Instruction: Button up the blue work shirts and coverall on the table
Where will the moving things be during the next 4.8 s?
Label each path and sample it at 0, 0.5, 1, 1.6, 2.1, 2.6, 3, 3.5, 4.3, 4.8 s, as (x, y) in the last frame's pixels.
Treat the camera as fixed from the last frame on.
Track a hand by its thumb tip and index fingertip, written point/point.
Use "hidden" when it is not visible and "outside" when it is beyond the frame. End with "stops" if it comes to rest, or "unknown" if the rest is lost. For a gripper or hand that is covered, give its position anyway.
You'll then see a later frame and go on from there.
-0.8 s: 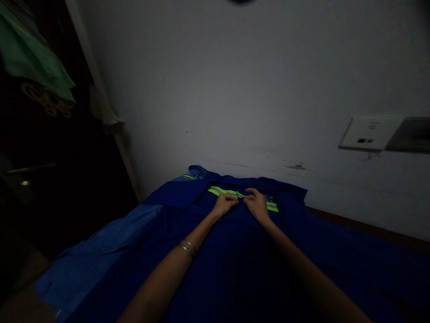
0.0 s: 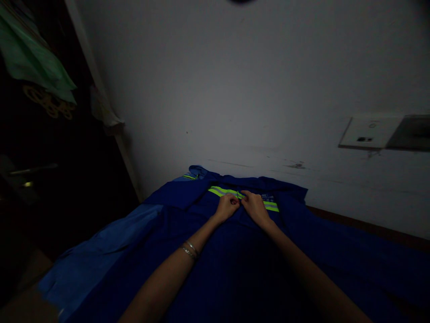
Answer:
dark blue work shirt with neon stripes: (232, 252) (233, 251) (233, 249) (231, 250) (227, 245) (229, 247) stops
left hand: (237, 204)/(239, 204) (234, 199)/(235, 198) (210, 191)/(212, 187) (208, 202)/(213, 200) (206, 200)/(211, 200) (205, 199)/(209, 199) (200, 194)/(203, 195) (208, 196)/(208, 198) stops
right hand: (244, 199)/(240, 191) (248, 195)/(248, 189) (244, 194)/(240, 190) (244, 189)/(239, 184) (218, 199)/(213, 199) (214, 200)/(213, 197) (213, 197)/(213, 194) (214, 194)/(216, 190) (214, 196)/(216, 193) (214, 194)/(213, 189)

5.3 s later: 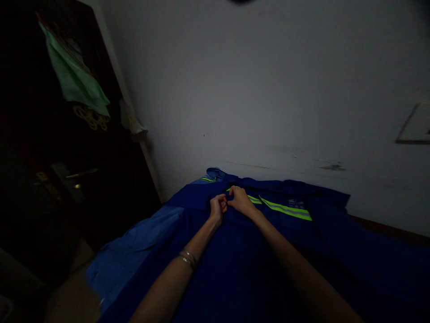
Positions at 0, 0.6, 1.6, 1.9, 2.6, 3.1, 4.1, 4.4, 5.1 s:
dark blue work shirt with neon stripes: (251, 257) (252, 257) (253, 257) (253, 257) (253, 257) (250, 267) (257, 279) (256, 276) (256, 272)
left hand: (222, 195)/(226, 199) (224, 195)/(227, 193) (229, 199)/(231, 200) (230, 201)/(232, 202) (229, 200)/(232, 199) (233, 201)/(230, 208) (273, 197)/(269, 205) (304, 226)/(303, 226) (296, 223)/(300, 225)
right hand: (231, 200)/(230, 196) (232, 196)/(233, 194) (235, 197)/(233, 193) (235, 198)/(233, 193) (241, 194)/(239, 189) (256, 170)/(252, 160) (325, 232)/(310, 227) (324, 230)/(311, 228) (306, 229)/(305, 226)

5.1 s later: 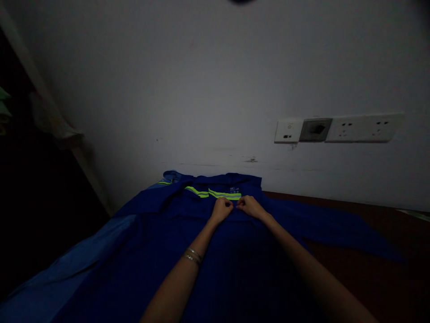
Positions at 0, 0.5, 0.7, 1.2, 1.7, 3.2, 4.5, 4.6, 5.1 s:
left hand: (231, 205)/(235, 206) (224, 198)/(226, 197) (222, 197)/(223, 199) (226, 198)/(222, 207) (226, 201)/(225, 206) (231, 201)/(234, 201) stops
right hand: (238, 207)/(238, 206) (238, 205)/(237, 204) (239, 202)/(238, 200) (238, 200)/(237, 199) (240, 201)/(238, 202) (239, 200)/(236, 200) stops

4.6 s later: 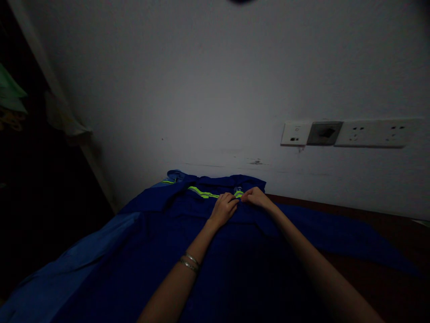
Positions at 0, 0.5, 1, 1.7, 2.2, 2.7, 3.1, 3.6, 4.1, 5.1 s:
left hand: (237, 205)/(240, 203) (237, 205)/(239, 205) (237, 206)/(240, 205) (234, 199)/(237, 197) (234, 199)/(237, 197) (233, 197)/(236, 196) (236, 201)/(236, 197) (236, 203)/(237, 202) (236, 206)/(236, 205) (234, 199)/(237, 197)
right hand: (245, 200)/(241, 201) (242, 200)/(240, 200) (242, 200)/(240, 201) (242, 200)/(235, 196) (242, 198)/(236, 197) (239, 199)/(235, 195) (239, 199)/(236, 196) (240, 200)/(239, 198) (242, 201)/(240, 199) (239, 201)/(235, 198)

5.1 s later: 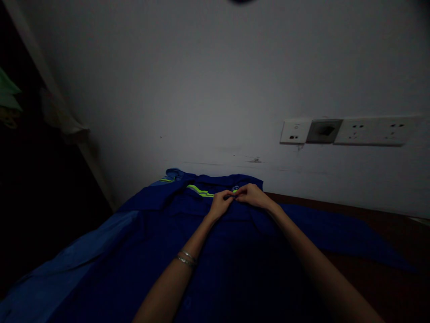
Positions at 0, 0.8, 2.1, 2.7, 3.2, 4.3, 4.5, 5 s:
left hand: (232, 198)/(236, 195) (233, 197)/(235, 195) (234, 202)/(235, 198) (234, 203)/(236, 202) (230, 195)/(230, 190) (234, 201)/(235, 204) (234, 202)/(236, 205) (239, 205)/(242, 202)
right hand: (238, 199)/(234, 196) (237, 195)/(235, 196) (236, 196)/(235, 198) (235, 197)/(235, 199) (238, 195)/(237, 197) (238, 195)/(236, 197) (237, 196)/(235, 197) (247, 186)/(245, 187)

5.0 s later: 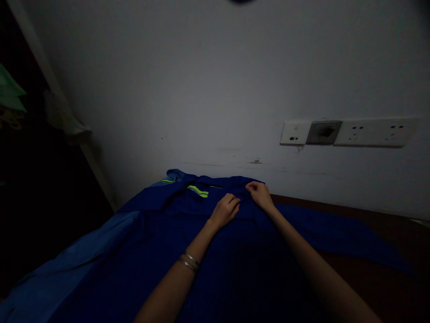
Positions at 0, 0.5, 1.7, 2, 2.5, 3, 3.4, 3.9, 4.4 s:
dark blue work shirt with neon stripes: (208, 249) (207, 250) (203, 261) (204, 257) (204, 255) (203, 256) stops
left hand: (239, 206)/(242, 202) (213, 212)/(220, 209) (200, 221)/(204, 215) (202, 215)/(204, 213) (207, 212)/(206, 213) (205, 213)/(206, 212) (203, 214)/(205, 213) (207, 216)/(204, 215) (206, 216)/(204, 216)
right hand: (247, 187)/(245, 188) (255, 181)/(252, 182) (216, 209)/(214, 208) (216, 205)/(214, 205) (216, 205)/(212, 204) (210, 208)/(205, 209) stops

